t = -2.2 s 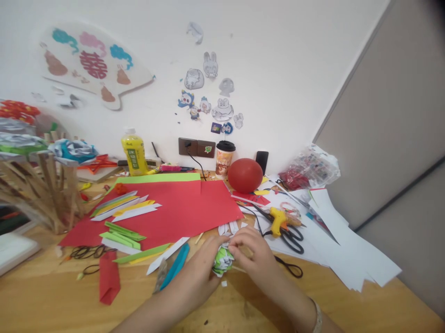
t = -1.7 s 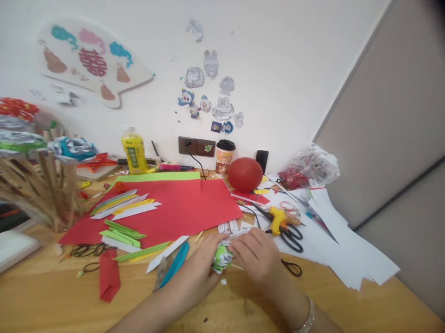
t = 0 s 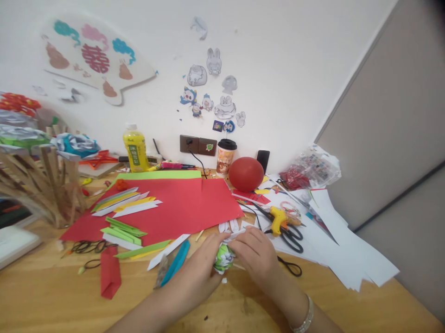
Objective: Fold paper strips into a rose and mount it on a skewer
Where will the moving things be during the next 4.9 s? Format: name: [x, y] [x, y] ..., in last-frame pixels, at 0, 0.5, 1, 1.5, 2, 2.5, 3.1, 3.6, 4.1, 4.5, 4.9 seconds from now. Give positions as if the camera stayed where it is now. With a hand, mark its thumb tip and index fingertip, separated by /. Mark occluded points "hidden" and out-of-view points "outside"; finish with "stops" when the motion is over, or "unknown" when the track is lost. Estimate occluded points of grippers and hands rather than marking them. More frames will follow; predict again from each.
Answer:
right hand: [236, 246]/[228, 247] [234, 241]/[232, 246] [235, 247]/[229, 249] [233, 244]/[227, 244] [232, 243]/[226, 246] [229, 242]/[227, 249] [227, 242]/[233, 241] [230, 247]/[230, 249] [235, 246]/[230, 248] [234, 250]/[229, 251] [232, 241]/[234, 253]

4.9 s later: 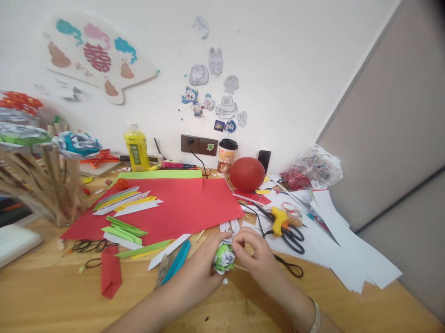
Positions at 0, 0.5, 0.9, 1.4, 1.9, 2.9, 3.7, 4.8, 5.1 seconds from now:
green and white paper rose: [224, 257] [223, 256] [223, 254] [222, 255] [222, 254] [223, 255] [220, 248] [216, 252] [214, 255]
left hand: [221, 269]/[233, 235] [219, 268]/[233, 234] [219, 264]/[231, 233] [218, 264]/[230, 232] [218, 265]/[231, 232] [220, 267]/[234, 232] [222, 260]/[229, 230] [217, 232]/[229, 241] [217, 237]/[226, 244]
right hand: [234, 242]/[235, 254] [235, 247]/[232, 249] [237, 246]/[235, 248] [236, 244]/[232, 248] [236, 246]/[231, 250] [235, 244]/[228, 246] [234, 255]/[223, 233] [226, 252]/[227, 249] [223, 256]/[225, 252]

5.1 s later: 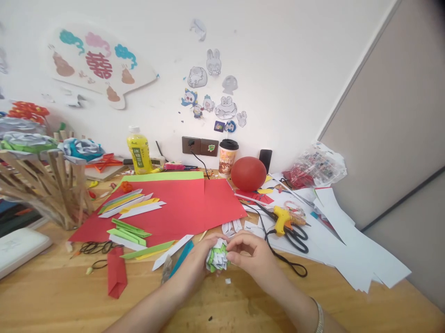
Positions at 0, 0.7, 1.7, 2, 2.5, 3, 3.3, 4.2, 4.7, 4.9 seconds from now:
green and white paper rose: [217, 255] [217, 256] [221, 257] [220, 255] [220, 256] [222, 259] [223, 263] [222, 257] [222, 260] [222, 262]
left hand: [219, 238]/[229, 244] [217, 240]/[227, 244] [217, 240]/[229, 240] [215, 238]/[229, 235] [217, 238]/[229, 238] [220, 239]/[233, 240] [222, 242]/[236, 250] [220, 240]/[232, 239] [220, 240]/[232, 244] [221, 241]/[233, 247]
right hand: [225, 255]/[227, 252] [228, 251]/[227, 255] [233, 248]/[231, 252] [235, 251]/[226, 253] [230, 246]/[229, 252] [229, 251]/[233, 246] [228, 250]/[232, 247] [233, 249]/[229, 255] [229, 250]/[231, 248] [230, 246]/[230, 243]

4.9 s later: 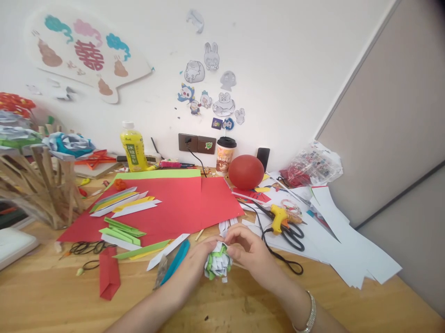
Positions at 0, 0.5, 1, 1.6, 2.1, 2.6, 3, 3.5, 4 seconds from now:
green and white paper rose: [218, 262] [216, 264] [217, 266] [218, 267] stops
left hand: [218, 241]/[229, 246] [218, 240]/[229, 246] [218, 243]/[233, 245] [216, 245]/[229, 244] [219, 249]/[234, 249] [218, 249]/[233, 251] [217, 253]/[229, 243] unknown
right hand: [227, 245]/[227, 243] [226, 255]/[221, 257] [224, 259]/[221, 258] [227, 253]/[224, 258] stops

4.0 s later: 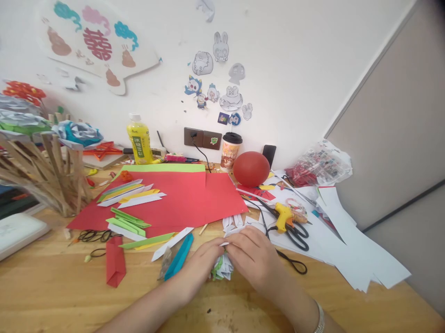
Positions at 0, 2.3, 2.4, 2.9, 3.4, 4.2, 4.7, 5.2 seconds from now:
right hand: [230, 250]/[225, 253] [231, 250]/[225, 256] [230, 251]/[226, 256] [230, 248]/[229, 244] [228, 257]/[227, 258] [232, 253]/[229, 256] [235, 251]/[228, 250] [230, 252]/[227, 252]

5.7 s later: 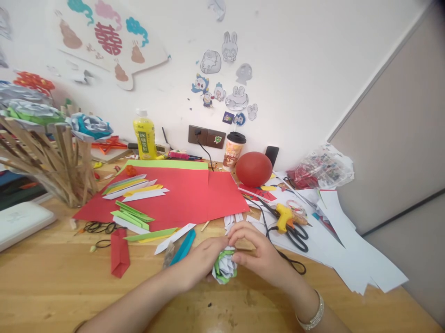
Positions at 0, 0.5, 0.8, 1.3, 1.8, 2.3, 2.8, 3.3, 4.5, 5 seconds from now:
green and white paper rose: [225, 265] [224, 253] [224, 257] [222, 259] [223, 259] [223, 261] [222, 266] [222, 259] [222, 250] [223, 252]
left hand: [227, 247]/[236, 255] [232, 230]/[234, 247] [233, 231]/[230, 257] [214, 267]/[232, 249] [210, 274]/[231, 248] [219, 270]/[230, 256] [226, 244]/[228, 263] unknown
right hand: [230, 256]/[229, 248] [234, 247]/[231, 249] [234, 252]/[229, 254] [234, 251]/[227, 257] [235, 252]/[230, 255] [232, 249]/[228, 253] [229, 254]/[223, 243] [227, 247]/[222, 239] [234, 243]/[229, 247] [237, 242]/[228, 243]

